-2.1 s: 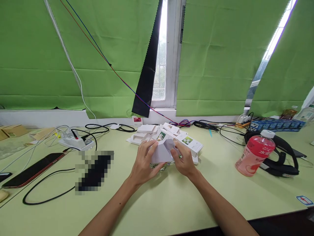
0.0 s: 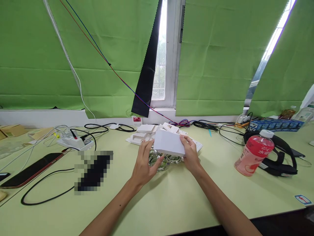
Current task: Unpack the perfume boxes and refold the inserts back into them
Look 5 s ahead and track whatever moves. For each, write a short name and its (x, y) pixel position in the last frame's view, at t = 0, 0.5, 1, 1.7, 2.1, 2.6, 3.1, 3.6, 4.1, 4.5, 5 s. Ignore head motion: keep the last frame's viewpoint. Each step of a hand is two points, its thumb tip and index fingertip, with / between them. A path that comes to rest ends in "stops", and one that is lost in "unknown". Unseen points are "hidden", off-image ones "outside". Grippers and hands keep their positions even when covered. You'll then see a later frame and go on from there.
plain white cardboard insert: (169, 143) (169, 146) (170, 147) (169, 149) stops
left hand: (160, 155)/(156, 140) (162, 157)/(158, 139) (163, 158)/(161, 141) (163, 160)/(159, 143) (163, 160)/(158, 144) (162, 160)/(158, 143) (163, 159)/(160, 143) (164, 161)/(160, 144) stops
right hand: (181, 135)/(180, 138) (178, 136)/(177, 140) (177, 138)/(175, 140) (174, 138)/(172, 144) (174, 139)/(169, 141) (176, 137)/(171, 142) (177, 137)/(171, 140) (174, 139)/(172, 145) stops

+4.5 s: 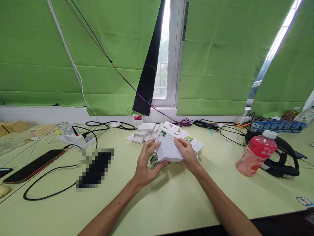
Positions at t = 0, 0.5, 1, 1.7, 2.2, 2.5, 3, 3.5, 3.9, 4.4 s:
plain white cardboard insert: (170, 149) (170, 150) (170, 150) (170, 150) (169, 149) (167, 147) (162, 143) stops
left hand: (164, 160)/(161, 143) (164, 161)/(160, 144) (165, 161)/(161, 144) (165, 161)/(166, 146) (165, 160)/(163, 146) (161, 153)/(158, 140) (153, 145)/(152, 137) (154, 146)/(154, 137) (154, 146)/(154, 138) (150, 142)/(152, 138)
right hand: (174, 139)/(173, 145) (174, 140)/(172, 145) (174, 140)/(172, 144) (174, 139)/(173, 143) (175, 139)/(173, 142) (183, 134)/(174, 137) (176, 139)/(174, 140) (176, 141)/(174, 141) (176, 141)/(175, 142) (183, 134)/(177, 136)

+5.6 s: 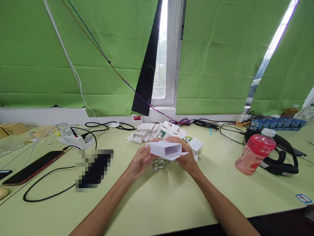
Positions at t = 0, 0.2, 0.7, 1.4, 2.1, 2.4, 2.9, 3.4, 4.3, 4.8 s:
plain white cardboard insert: (166, 150) (166, 151) (165, 151) (164, 150) (165, 146) (167, 144) (174, 139) (177, 136) (179, 136) (182, 132)
left hand: (151, 146)/(157, 142) (152, 147)/(159, 142) (151, 145)/(160, 142) (150, 141)/(154, 139) (151, 143)/(152, 145) (152, 145)/(152, 146) (152, 143)/(153, 145) (152, 137)/(153, 137) unknown
right hand: (168, 150)/(166, 141) (168, 150)/(165, 141) (169, 150)/(165, 144) (171, 150)/(166, 143) (176, 148)/(168, 142) (177, 146)/(170, 140) (181, 143)/(176, 137) (181, 140)/(179, 136) (182, 139)/(180, 135) (182, 136)/(184, 134)

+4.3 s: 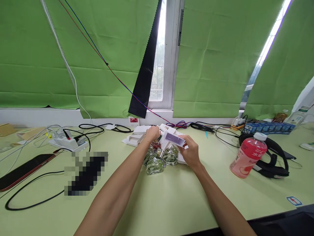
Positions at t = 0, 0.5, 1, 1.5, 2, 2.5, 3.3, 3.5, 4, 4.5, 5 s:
plain white cardboard insert: (175, 140) (179, 136) (187, 131) (189, 131) (189, 130) (186, 131) (184, 131) (183, 131) (181, 132) (186, 133) (184, 139)
white perfume box with green flower picture: (163, 137) (164, 138) (165, 136) (165, 128) (160, 122) (154, 138) (154, 170) (156, 172) (157, 179) stops
right hand: (178, 142)/(176, 139) (178, 140)/(180, 137) (182, 138)/(185, 138) (182, 137)/(186, 137) (183, 137)/(185, 137) (180, 138)/(182, 137) (178, 139)/(180, 136) (178, 139)/(179, 136) (176, 140)/(179, 139) (182, 137)/(186, 139) (183, 140)/(196, 134)

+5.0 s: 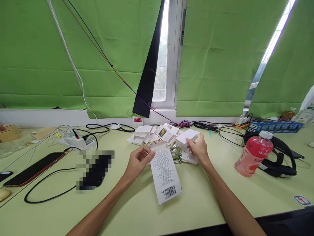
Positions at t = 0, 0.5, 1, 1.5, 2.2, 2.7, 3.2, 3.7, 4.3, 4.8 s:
white perfume box with green flower picture: (165, 174) (165, 172) (163, 167) (157, 153) (158, 149) (159, 149) (157, 148) (160, 156) (160, 168) (158, 165)
left hand: (155, 152)/(150, 157) (153, 151)/(149, 156) (151, 149)/(150, 154) (143, 142)/(144, 149) (143, 142)/(147, 147) (144, 144)/(143, 150) (140, 150)/(139, 143) (150, 155)/(150, 148) (156, 158)/(153, 147) (152, 151)/(149, 143)
right hand: (186, 138)/(200, 132) (188, 138)/(201, 131) (188, 136)/(193, 133) (181, 137)/(180, 139) (167, 157)/(165, 143) (174, 148)/(169, 145) (177, 144)/(169, 145) (177, 140)/(176, 152) (174, 141)/(173, 152) (170, 147)/(170, 141)

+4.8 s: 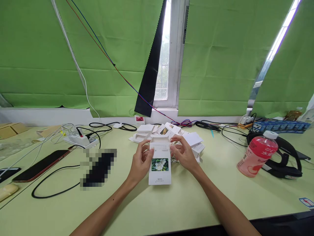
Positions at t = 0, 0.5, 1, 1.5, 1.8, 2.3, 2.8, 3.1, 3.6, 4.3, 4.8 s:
white perfume box with green flower picture: (160, 163) (163, 166) (164, 166) (165, 167) (165, 167) (165, 168) stops
left hand: (154, 150)/(151, 142) (156, 153)/(153, 143) (157, 154)/(154, 144) (157, 155)/(156, 146) (158, 155)/(157, 147) (158, 155)/(157, 148) (157, 153)/(156, 146) (158, 154)/(155, 145) (160, 155)/(160, 148) (161, 155)/(160, 149) (160, 155)/(155, 146)
right hand: (171, 146)/(172, 140) (170, 147)/(170, 141) (170, 148)/(170, 142) (170, 147)/(169, 144) (170, 148)/(169, 145) (170, 147)/(169, 146) (170, 147)/(169, 145) (171, 145)/(170, 144) (172, 145)/(168, 142) (171, 147)/(166, 141) (174, 144)/(170, 147)

